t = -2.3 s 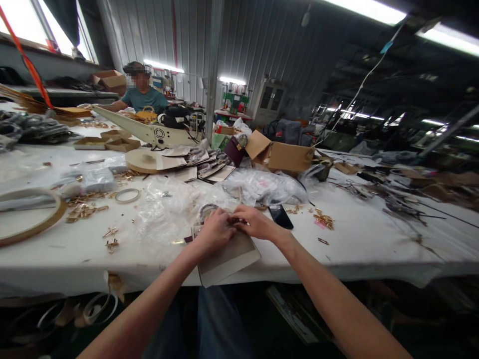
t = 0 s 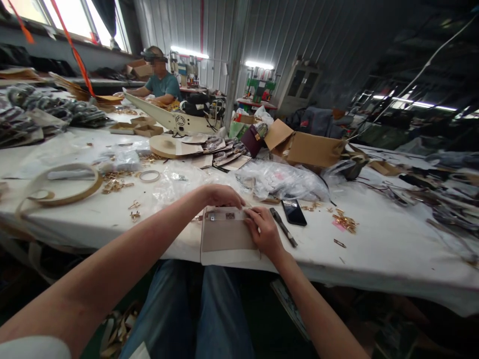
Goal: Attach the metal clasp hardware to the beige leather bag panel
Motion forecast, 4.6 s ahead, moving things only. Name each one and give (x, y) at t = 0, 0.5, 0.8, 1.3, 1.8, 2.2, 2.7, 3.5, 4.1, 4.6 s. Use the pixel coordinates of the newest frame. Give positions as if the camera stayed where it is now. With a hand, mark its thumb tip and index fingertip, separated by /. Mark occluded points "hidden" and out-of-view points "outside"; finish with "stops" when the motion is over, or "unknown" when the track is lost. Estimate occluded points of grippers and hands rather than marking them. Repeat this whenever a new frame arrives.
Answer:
left hand: (240, 210)/(247, 209) (240, 217)/(249, 213) (243, 219)/(249, 214) (248, 215)/(249, 217) stops
right hand: (248, 220)/(243, 210) (247, 222)/(241, 213) (247, 223)/(241, 215) (248, 221)/(243, 218) (248, 221)/(243, 218) (247, 220)/(243, 220) (250, 217)/(245, 219) stops

